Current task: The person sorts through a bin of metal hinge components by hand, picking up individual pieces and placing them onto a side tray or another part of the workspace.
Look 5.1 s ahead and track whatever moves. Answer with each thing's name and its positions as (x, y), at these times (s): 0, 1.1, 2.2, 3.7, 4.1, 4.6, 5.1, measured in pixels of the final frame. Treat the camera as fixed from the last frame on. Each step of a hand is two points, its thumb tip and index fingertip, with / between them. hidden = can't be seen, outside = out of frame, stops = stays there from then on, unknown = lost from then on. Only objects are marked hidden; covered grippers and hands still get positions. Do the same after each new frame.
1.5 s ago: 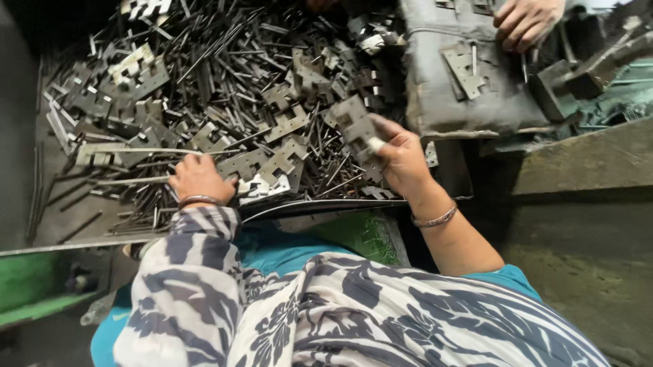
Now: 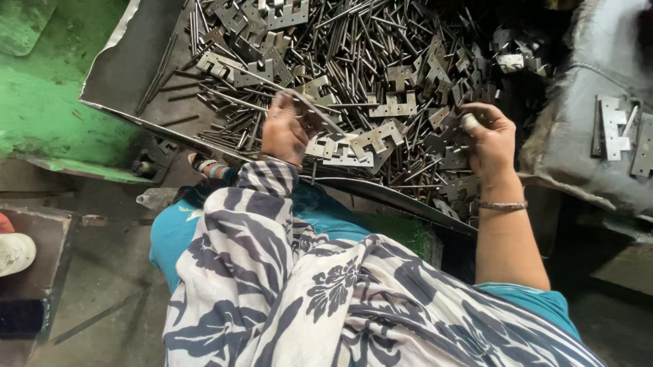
steel hinge leaf: (316, 112) (377, 135) outside (640, 131) (640, 131) hidden hidden
dark steel hinge leaf: (453, 126) (433, 112) outside (651, 133) hidden hidden hidden
steel hinge leaf: hidden hidden hidden hidden (310, 114) (358, 138) (524, 98)
dark steel hinge leaf: hidden hidden hidden (443, 150) (484, 127) (364, 151) (525, 108)
left hand: (293, 99)/(303, 98) (379, 113)/(393, 112) (336, 135)/(300, 126) (334, 148)/(333, 146) (323, 120)/(328, 118) (344, 120)/(372, 133) (358, 120)/(344, 108)
right hand: (467, 119)/(466, 108) (424, 137)/(435, 99) (636, 119)/outside (465, 142)/(463, 133) (485, 125)/(489, 112) (380, 169)/(367, 133) (526, 127)/(538, 100)

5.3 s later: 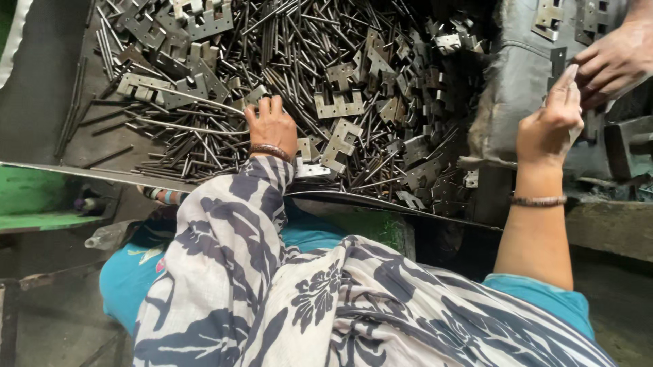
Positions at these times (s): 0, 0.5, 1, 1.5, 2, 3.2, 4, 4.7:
steel hinge leaf: (558, 67) (540, 100) (540, 100) hidden hidden hidden hidden hidden
dark steel hinge leaf: (559, 73) (549, 102) (549, 102) hidden hidden hidden hidden hidden
pale steel hinge leaf: (253, 99) (229, 128) (245, 156) (284, 160) (272, 169) (548, 104) (548, 104) hidden
dark steel hinge leaf: hidden hidden (410, 150) (414, 136) (334, 152) (553, 109) (553, 109) hidden
pale steel hinge leaf: hidden hidden hidden hidden hidden (236, 121) (252, 138) (216, 141)
dark steel hinge leaf: hidden hidden hidden hidden hidden (424, 91) (370, 134) (363, 159)
left hand: (291, 125)/(282, 120) (181, 104)/(222, 100) (253, 147)/(253, 140) (284, 164)/(287, 157) (280, 138)/(293, 131) (210, 100)/(239, 102) (262, 141)/(256, 134) (224, 104)/(237, 104)
right hand: (550, 108)/(572, 70) (408, 156)/(404, 125) (415, 159)/(413, 134) (430, 128)/(422, 122) (350, 163)/(346, 118) (407, 120)/(416, 91) (412, 131)/(415, 110) (382, 156)/(383, 138)

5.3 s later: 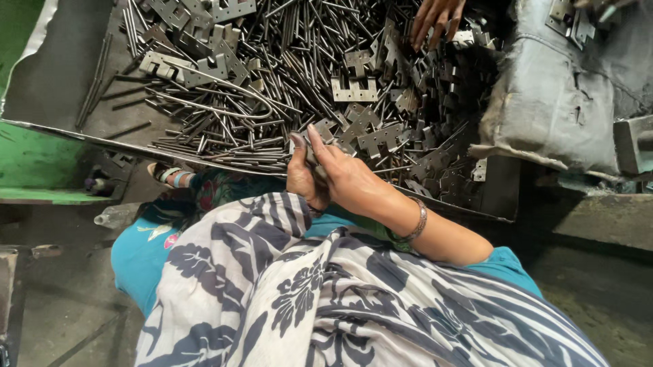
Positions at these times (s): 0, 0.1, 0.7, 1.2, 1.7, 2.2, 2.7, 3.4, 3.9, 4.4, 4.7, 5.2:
pale steel hinge leaf: (309, 146) (313, 148) (336, 136) (560, 77) (552, 85) (552, 85) (552, 85) hidden hidden hidden hidden hidden
dark steel hinge leaf: (317, 157) (320, 159) (344, 145) (565, 81) (558, 87) (558, 87) (558, 87) hidden hidden hidden hidden hidden
shiny steel hinge leaf: (308, 147) (308, 147) (308, 147) (295, 142) (246, 104) (331, 117) (270, 93) (314, 133) (340, 151) (592, 38) (582, 66) (569, 102)
dark steel hinge leaf: hidden hidden hidden hidden (377, 144) (408, 132) (406, 107) (388, 116) (350, 158) (597, 40) (588, 67) (576, 104)
left hand: (293, 133)/(332, 134) (288, 134)/(332, 133) (312, 128)/(336, 130) (307, 152)/(279, 145) (251, 100)/(261, 84) (320, 110)/(326, 106) (263, 70)/(276, 67) (317, 112)/(331, 110) (342, 135)/(353, 132) (319, 135)/(302, 115) (315, 149)/(306, 114) (299, 139)/(295, 116)
right hand: (330, 170)/(317, 124) (337, 182)/(319, 128) (349, 159)/(342, 127) (550, 97)/(573, 62) (386, 146)/(378, 123) (417, 140)/(421, 129) (410, 122)/(413, 102) (394, 135)/(398, 108) (356, 171)/(347, 141) (567, 64)/(581, 39) (515, 70)/(522, 51) (401, 110)/(409, 100)

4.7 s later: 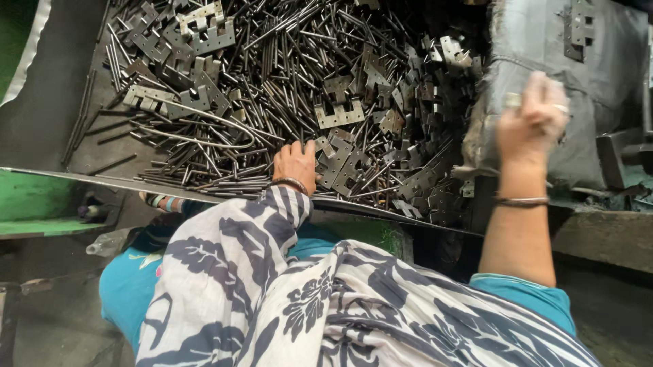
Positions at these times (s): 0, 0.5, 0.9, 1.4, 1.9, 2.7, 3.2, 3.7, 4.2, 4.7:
shiny steel hinge leaf: (582, 100) (571, 134) hidden hidden hidden hidden hidden hidden hidden hidden
dark steel hinge leaf: (589, 102) (578, 136) hidden hidden hidden hidden hidden hidden hidden hidden
steel hinge leaf: (325, 149) (307, 153) (264, 163) (272, 206) (287, 204) (489, 131) (567, 125) stops
dark steel hinge leaf: hidden (404, 121) (407, 160) (373, 200) (319, 208) (485, 149) (573, 127) stops
steel hinge leaf: hidden hidden hidden hidden hidden (236, 73) (225, 70) (284, 170) (244, 118) (298, 119)
steel hinge leaf: hidden hidden hidden hidden hidden hidden hidden hidden (407, 104) (421, 145)
left hand: (317, 174)/(308, 140) (301, 165)/(297, 143) (288, 150)/(292, 135) (301, 179)/(306, 167) (316, 185)/(320, 167) (291, 108)/(272, 95) (268, 102)/(261, 93) (275, 176)/(267, 141) (265, 146)/(268, 100) (297, 118)/(297, 121)
right hand: (516, 102)/(522, 84) (403, 136)/(411, 127) (430, 145)/(430, 132) (387, 199)/(384, 169) (347, 203)/(341, 174) (496, 147)/(499, 123) (514, 124)/(527, 109) (383, 119)/(400, 76) (408, 105)/(409, 94) (441, 149)/(444, 140)

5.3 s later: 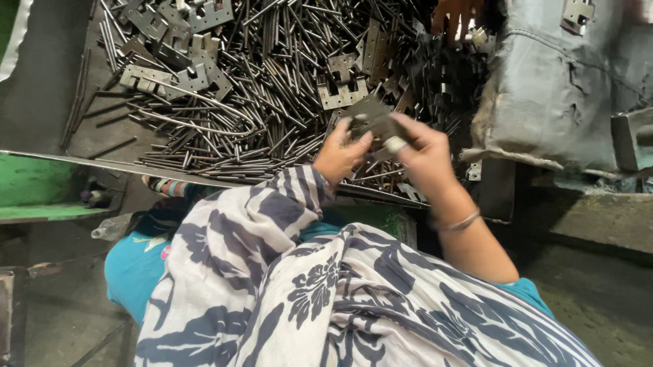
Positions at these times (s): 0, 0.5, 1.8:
steel hinge leaf: (362, 118) (563, 72) (562, 88)
steel hinge leaf: (380, 127) (569, 75) (570, 89)
left hand: (364, 135)/(367, 121) (347, 155)/(343, 133) (287, 136)/(286, 135)
right hand: (394, 143)/(390, 116) (553, 89)/(569, 66) (430, 130)/(432, 114)

